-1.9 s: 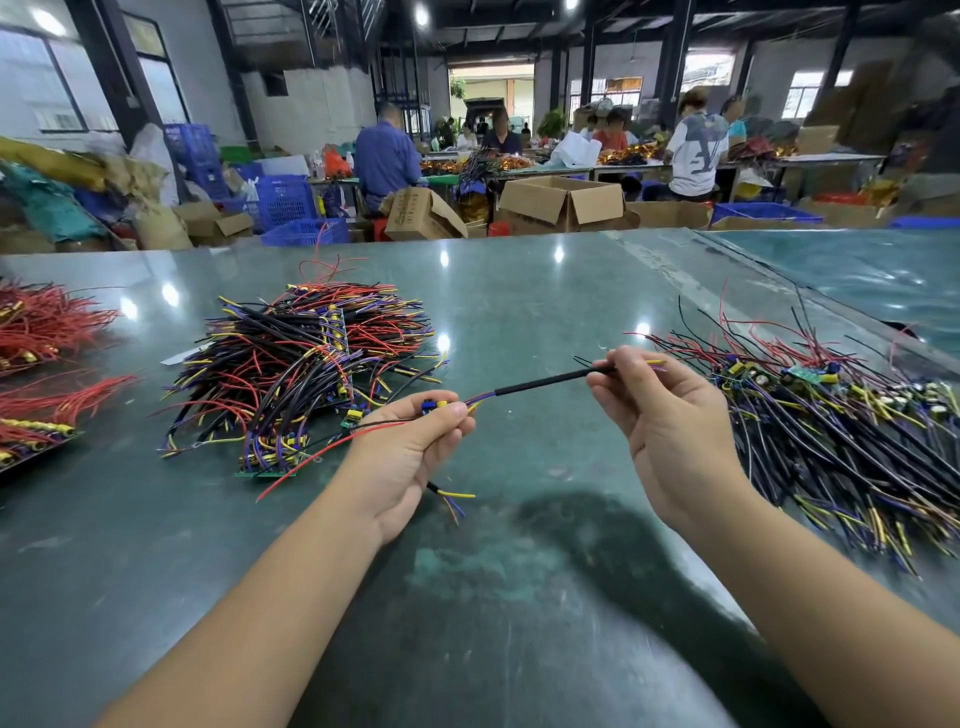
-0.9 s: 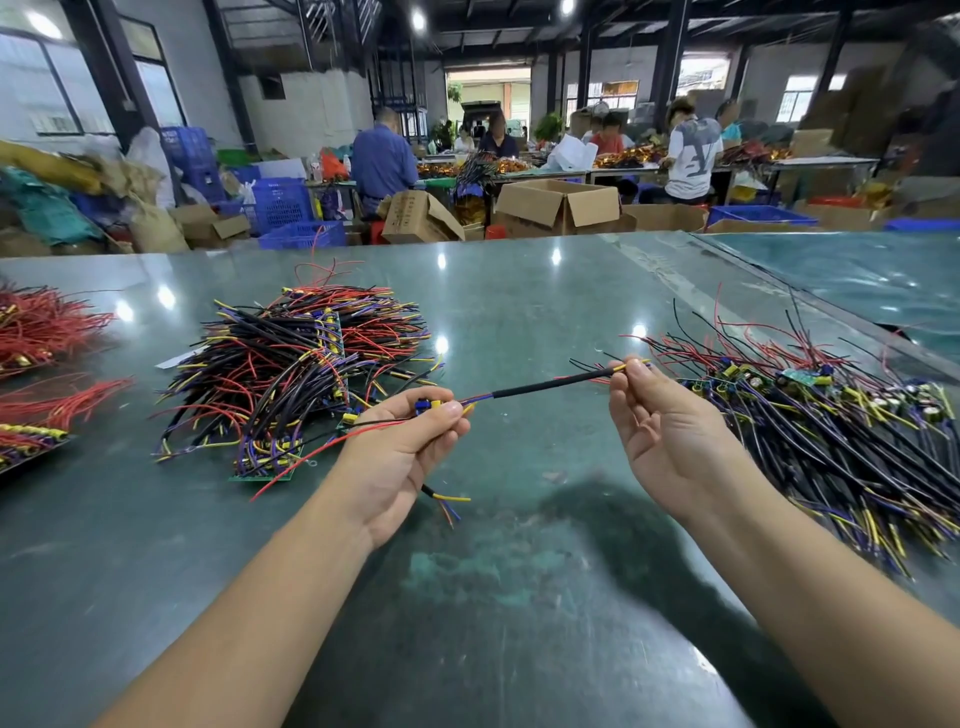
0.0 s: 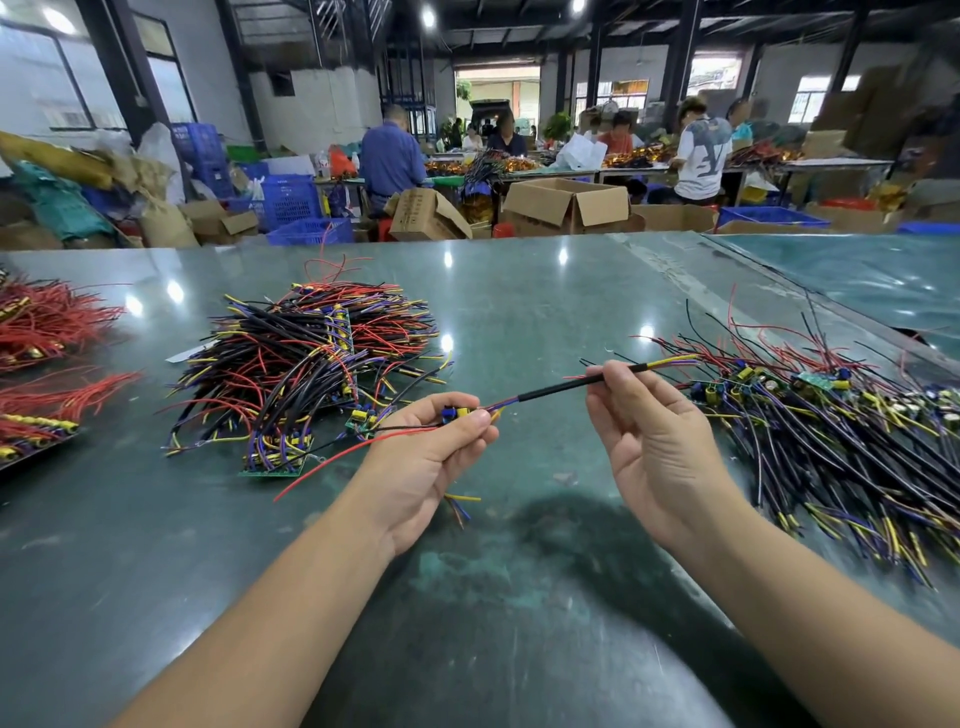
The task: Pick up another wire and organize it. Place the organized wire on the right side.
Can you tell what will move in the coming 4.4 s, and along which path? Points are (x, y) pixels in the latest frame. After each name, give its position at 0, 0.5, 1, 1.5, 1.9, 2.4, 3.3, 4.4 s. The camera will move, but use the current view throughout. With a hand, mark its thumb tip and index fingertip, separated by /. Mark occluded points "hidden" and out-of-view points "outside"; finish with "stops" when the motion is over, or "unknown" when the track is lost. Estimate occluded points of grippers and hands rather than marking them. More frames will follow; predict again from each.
wire harness with small circuit board: (486, 408) (504, 427) (503, 426) (489, 415) (487, 408) (496, 423) hidden hidden
wire harness with small circuit board: (360, 422) (360, 422) (360, 422) (360, 422) (360, 422) (360, 422) (360, 422) (429, 456)
left hand: (489, 420)/(478, 401) (506, 439)/(500, 420) (504, 435)/(501, 419) (490, 427)/(485, 409) (487, 417)/(479, 399) (510, 435)/(511, 410) (381, 376)/(387, 355) (417, 425)/(411, 434)
right hand: (611, 372)/(611, 371) (558, 401)/(551, 411) (557, 417)/(554, 417) (608, 373)/(560, 393) (643, 357)/(576, 384) (534, 448)/(506, 414) (828, 335)/(810, 306) (547, 450)/(511, 456)

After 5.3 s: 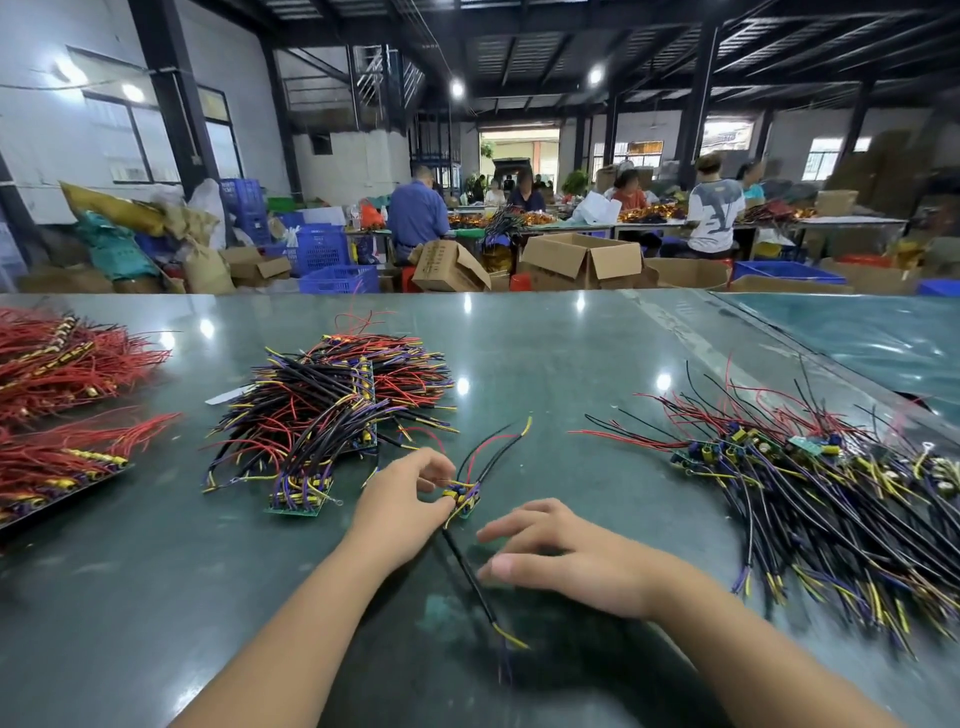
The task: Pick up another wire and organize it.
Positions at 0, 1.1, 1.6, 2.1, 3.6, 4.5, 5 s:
wire harness with small circuit board: (466, 491) (516, 482) (518, 481) (522, 485) (510, 510) (509, 499) (503, 500)
wire harness with small circuit board: (454, 509) (501, 497) (502, 494) (506, 496) (452, 521) stops
left hand: (453, 500)/(457, 477) (494, 474)/(499, 458) (496, 484)/(513, 464) (501, 488)/(509, 474) (505, 480)/(512, 486) (491, 473)/(498, 453) (454, 455)/(463, 459)
right hand: (487, 563)/(473, 577) (505, 508)/(491, 476) (524, 470)/(503, 470) (521, 485)/(510, 482) (507, 496)/(500, 500) (502, 477)/(519, 501) (504, 484)/(495, 487)

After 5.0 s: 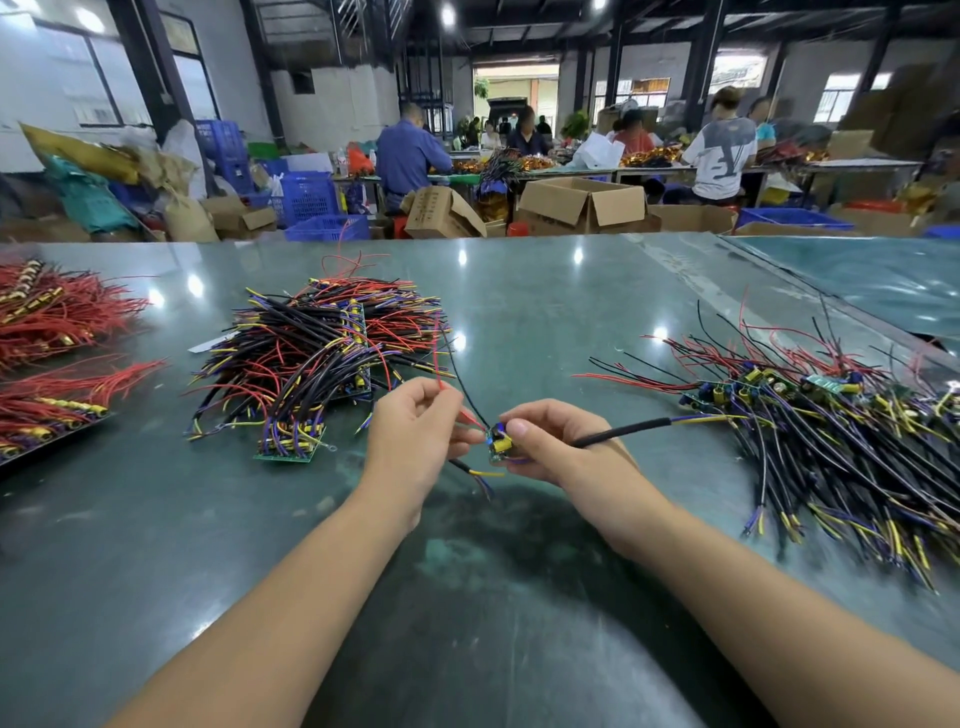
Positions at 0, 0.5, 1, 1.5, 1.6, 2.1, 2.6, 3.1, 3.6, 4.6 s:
wire harness with small circuit board: (506, 441) (487, 443) (506, 430) (491, 449) (487, 462) (486, 492) (514, 433) (505, 443) (494, 455) (502, 461)
left hand: (453, 396)/(462, 399) (399, 358)/(412, 364) (487, 395)/(507, 402) (460, 387)/(473, 396) (445, 382)/(459, 391) (344, 344)/(371, 360) (300, 336)/(451, 344) (472, 396)/(493, 402) (449, 372)/(470, 376) (511, 431)/(510, 421)
right hand: (507, 425)/(497, 428) (487, 461)/(482, 430) (504, 448)/(499, 417) (493, 467)/(486, 438) (488, 480)/(480, 453) (491, 516)/(477, 483) (511, 448)/(507, 417) (505, 459)/(498, 433) (497, 472)/(487, 443) (507, 474)/(493, 446)

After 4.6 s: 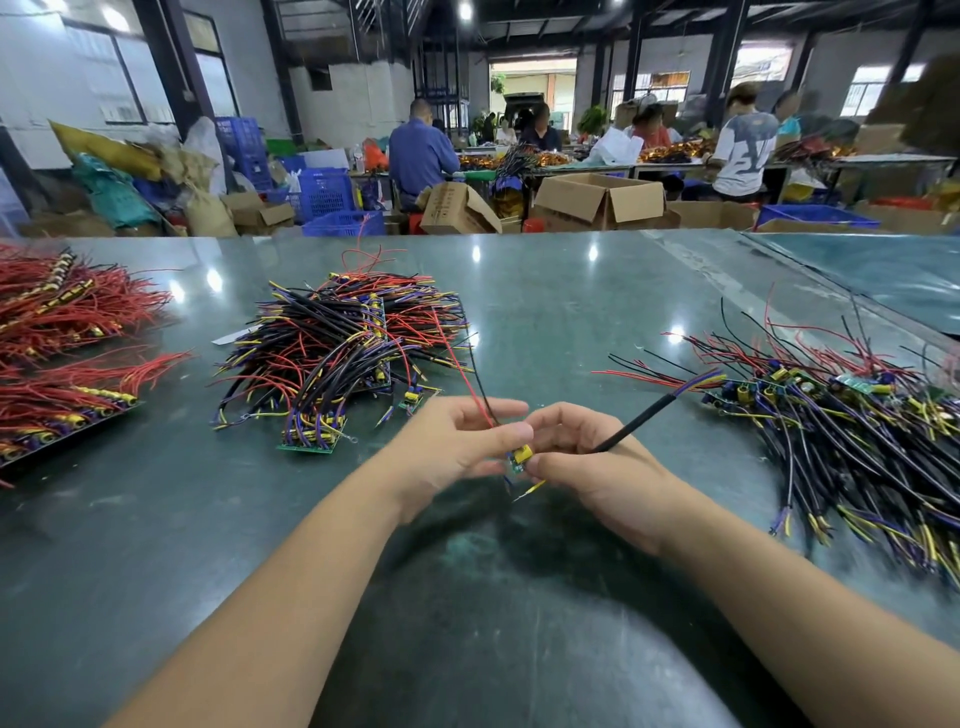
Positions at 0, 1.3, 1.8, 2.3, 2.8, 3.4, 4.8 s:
wire harness with small circuit board: (523, 456) (528, 407) (539, 404) (529, 411) (527, 414) (518, 409) (512, 390)
left hand: (533, 426)/(531, 416) (507, 389)/(537, 396) (518, 394)/(546, 396) (516, 400)/(534, 405) (520, 420)/(527, 406) (520, 417)/(520, 400) (504, 401)/(505, 382)
right hand: (528, 469)/(514, 441) (560, 402)/(569, 399) (577, 395)/(583, 394) (564, 405)/(570, 402) (557, 413)/(563, 410) (560, 405)/(567, 403) (648, 375)/(645, 377)

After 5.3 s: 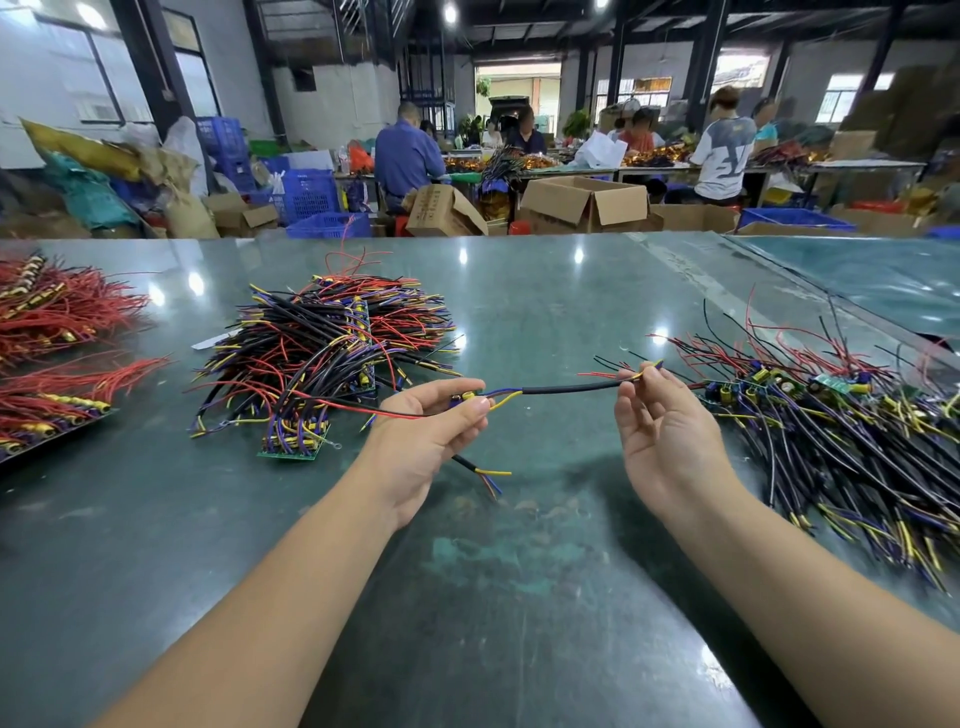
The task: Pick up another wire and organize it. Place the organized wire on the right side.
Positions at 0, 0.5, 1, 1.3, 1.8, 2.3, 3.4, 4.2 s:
wire harness with small circuit board: (495, 393) (523, 407) (516, 405) (507, 402) (497, 401) (507, 406) (891, 401) hidden
wire harness with small circuit board: (461, 461) (461, 461) (461, 461) (461, 461) (461, 461) (461, 461) (461, 461) (399, 424)
left hand: (487, 405)/(487, 386) (505, 409)/(512, 401) (497, 409)/(505, 399) (487, 400)/(497, 393) (476, 399)/(487, 393) (489, 396)/(501, 390) (441, 372)/(458, 360) (389, 425)/(418, 389)
right hand: (642, 365)/(644, 367) (665, 359)/(670, 364) (660, 366)/(664, 364) (660, 363)/(661, 368) (668, 360)/(685, 351) (549, 411)/(551, 406) (901, 400)/(916, 415) (565, 437)/(541, 441)

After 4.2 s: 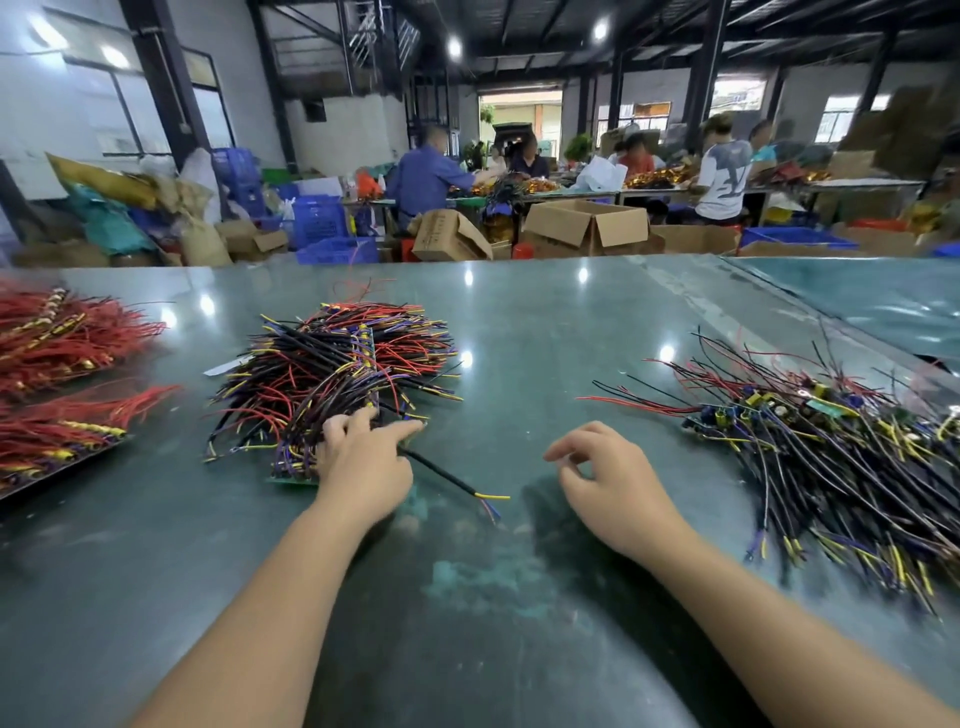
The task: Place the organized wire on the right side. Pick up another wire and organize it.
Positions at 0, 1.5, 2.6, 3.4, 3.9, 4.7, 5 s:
wire harness with small circuit board: (402, 449) (502, 444) (532, 439) (509, 439) (510, 430) (514, 441) (506, 444)
left hand: (392, 450)/(420, 415) (486, 418)/(493, 424) (396, 378)/(400, 377) (497, 429)/(510, 408) (497, 425)/(513, 394) (527, 447)/(505, 432) (519, 453)/(499, 433)
right hand: (563, 463)/(540, 467) (521, 455)/(554, 475) (559, 446)/(596, 472) (550, 433)/(542, 480) (534, 456)/(523, 483) (560, 444)/(558, 465) (542, 457)/(547, 475)

